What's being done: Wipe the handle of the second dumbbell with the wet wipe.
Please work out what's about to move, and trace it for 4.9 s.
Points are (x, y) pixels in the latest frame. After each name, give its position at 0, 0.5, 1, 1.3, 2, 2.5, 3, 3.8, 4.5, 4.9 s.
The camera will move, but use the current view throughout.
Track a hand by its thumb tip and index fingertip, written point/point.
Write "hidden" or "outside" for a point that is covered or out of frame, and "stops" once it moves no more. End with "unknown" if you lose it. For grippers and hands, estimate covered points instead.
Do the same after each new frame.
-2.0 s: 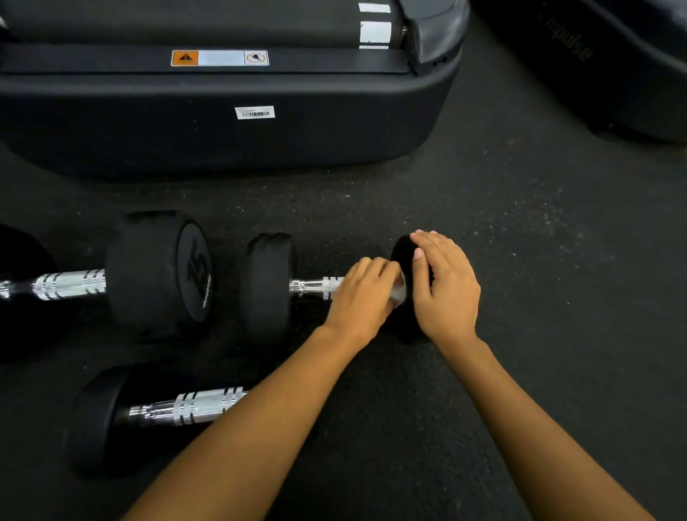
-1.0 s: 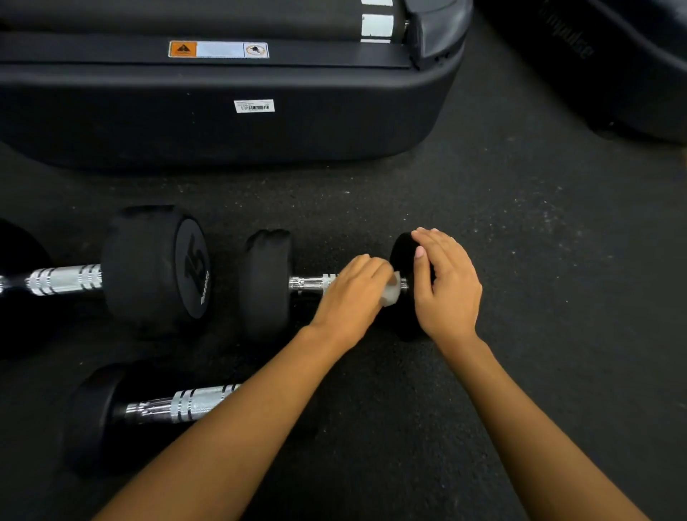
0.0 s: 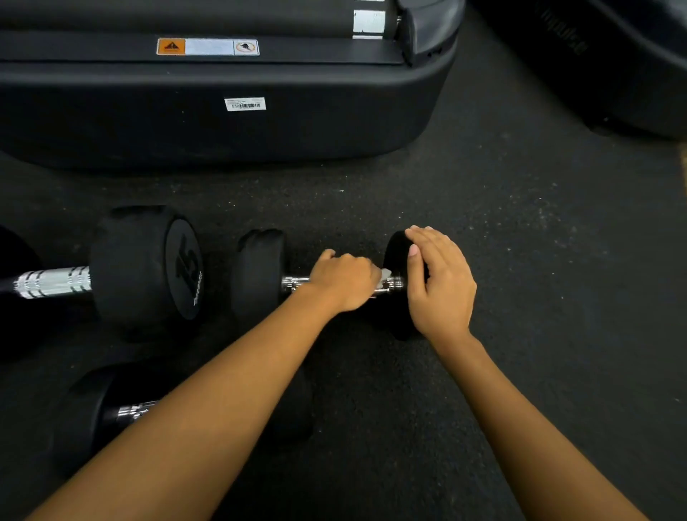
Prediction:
white wet wipe: (382, 277) (388, 276) (395, 290) (372, 296) (389, 285) (390, 275) (393, 277) (394, 292) (389, 286) (384, 289)
left hand: (374, 264)/(370, 281) (380, 270)/(373, 281) (384, 299)/(388, 278) (356, 300)/(368, 291) (385, 266)/(385, 267) (389, 260)/(373, 278) (390, 266)/(378, 279) (389, 289)/(394, 270) (393, 276)/(389, 269) (376, 299)/(382, 278)

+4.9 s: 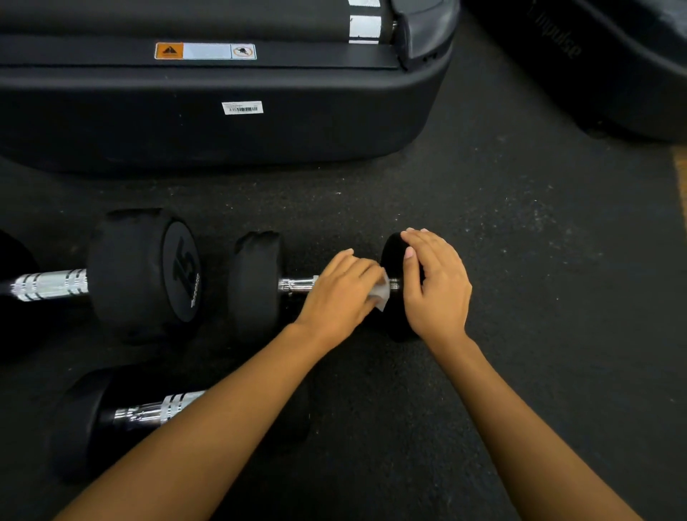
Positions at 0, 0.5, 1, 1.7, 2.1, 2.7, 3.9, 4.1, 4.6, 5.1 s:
white wet wipe: (380, 290) (384, 286) (378, 283) (386, 291) (388, 293) (387, 285) (391, 281) (380, 291) (366, 286) (373, 277)
left hand: (373, 300)/(378, 279) (380, 265)/(379, 267) (371, 264)/(367, 271) (376, 303)/(384, 280) (377, 304)/(385, 285) (380, 268)/(374, 272) (390, 271)/(381, 282) (382, 289)/(384, 266) (367, 276)/(362, 265) (360, 263)/(357, 282)

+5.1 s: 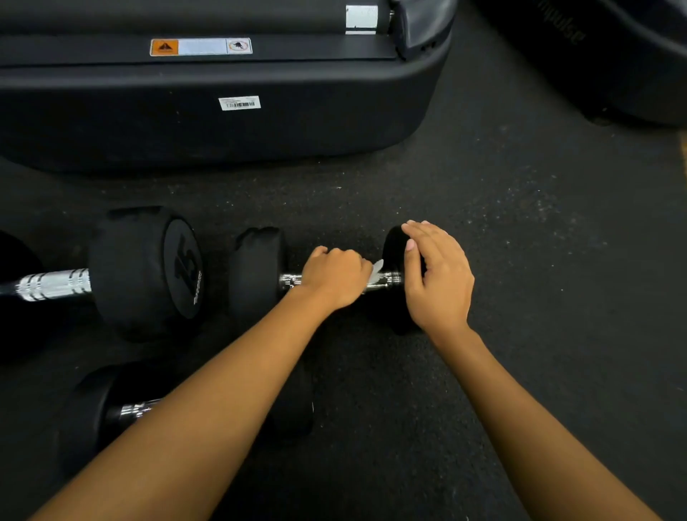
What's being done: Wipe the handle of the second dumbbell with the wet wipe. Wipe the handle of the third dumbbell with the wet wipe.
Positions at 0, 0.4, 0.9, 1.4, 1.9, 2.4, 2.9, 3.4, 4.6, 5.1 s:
white wet wipe: (375, 271) (381, 273) (392, 272) (377, 284) (364, 273) (206, 364) (115, 427) (157, 406) (162, 411) (171, 407)
left hand: (362, 256)/(359, 276) (370, 256)/(364, 269) (388, 261)/(378, 273) (368, 294)/(376, 268) (355, 280)/(366, 258) (228, 377)/(196, 303) (122, 419)/(85, 360) (83, 389)/(112, 364) stops
right hand: (415, 241)/(407, 224) (415, 241)/(407, 224) (415, 241)/(406, 224) (414, 241)/(406, 224) (411, 242)/(407, 225) (223, 374)/(211, 337) (136, 403)/(108, 374) (153, 407)/(160, 380) (145, 399)/(159, 384) (150, 409)/(154, 383)

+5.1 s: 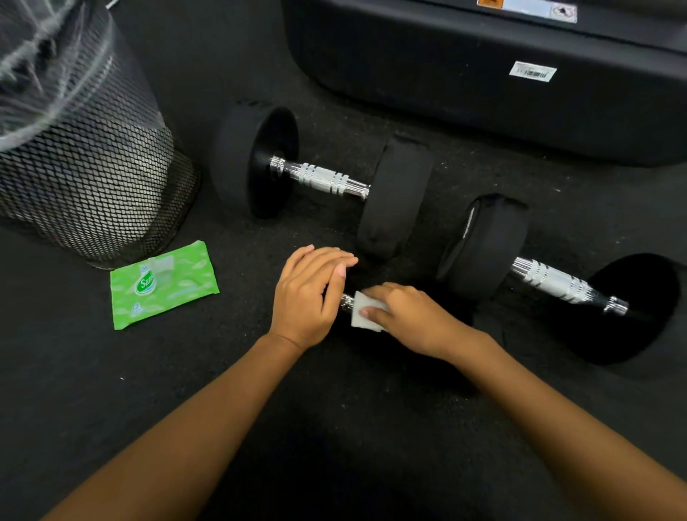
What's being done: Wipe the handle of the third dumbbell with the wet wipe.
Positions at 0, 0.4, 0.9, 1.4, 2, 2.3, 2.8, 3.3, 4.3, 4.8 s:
white wet wipe: (367, 312) (353, 307) (353, 308) (353, 309) (366, 310) (374, 307) (378, 314) (371, 313) (377, 311) (370, 310)
right hand: (358, 304)/(357, 287) (351, 314)/(352, 288) (358, 332)/(362, 310) (354, 325)/(368, 303) (371, 331)/(372, 304) (367, 295)/(374, 310) (368, 313)/(368, 294) (378, 343)/(376, 314) (369, 303)/(369, 303) (368, 329)/(371, 302)

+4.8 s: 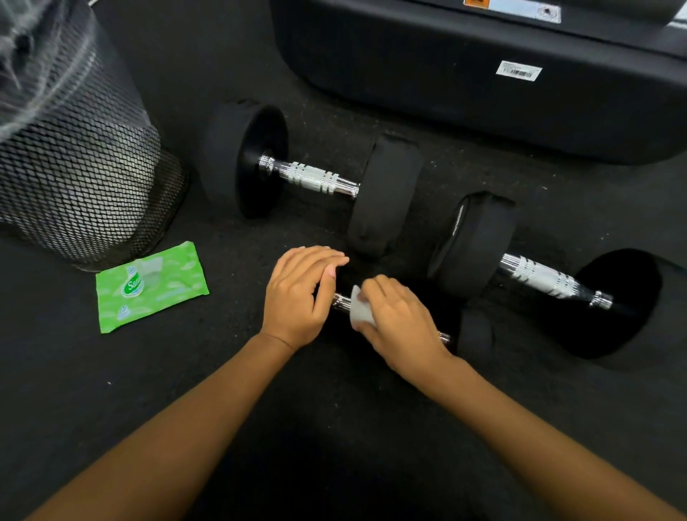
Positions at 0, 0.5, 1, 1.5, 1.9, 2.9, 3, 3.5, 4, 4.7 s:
white wet wipe: (361, 308) (359, 310) (348, 301) (359, 304) (344, 306) (351, 307) (360, 309) (346, 306) (341, 304) (352, 308)
right hand: (359, 327)/(361, 301) (365, 338)/(363, 315) (342, 287)/(352, 309) (353, 293)/(350, 299) (338, 309)/(343, 284) (359, 331)/(354, 304) (357, 326)/(358, 300) (346, 317)/(346, 296) (339, 316)/(341, 291) (345, 298)/(353, 295)

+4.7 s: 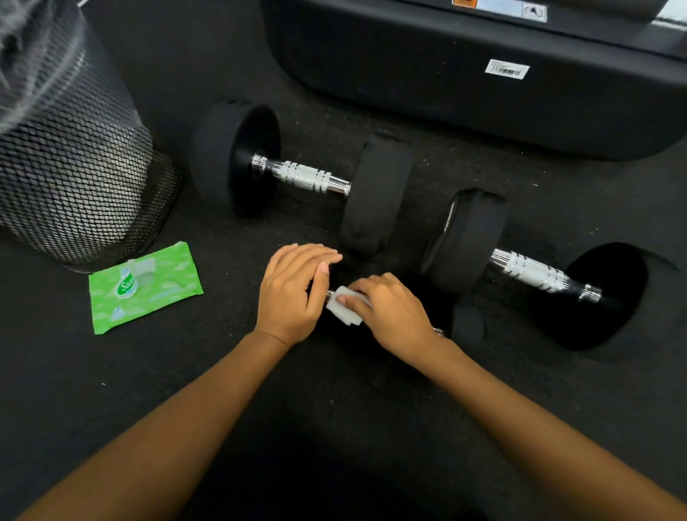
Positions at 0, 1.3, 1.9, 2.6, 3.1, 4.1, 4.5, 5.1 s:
white wet wipe: (346, 305) (339, 305) (347, 303) (337, 304) (333, 309) (341, 306) (363, 312) (392, 325)
left hand: (321, 260)/(337, 253) (321, 259)/(337, 252) (321, 260)/(337, 253) (320, 260)/(336, 253) (321, 260)/(337, 253) (321, 260)/(337, 253) (326, 261)/(338, 255) (386, 313)/(383, 304)
right hand: (339, 295)/(347, 292) (351, 329)/(346, 308) (344, 292)/(342, 295) (341, 316)/(344, 293) (339, 301)/(339, 303) (343, 304)/(344, 288) (372, 341)/(372, 315) (452, 316)/(449, 296)

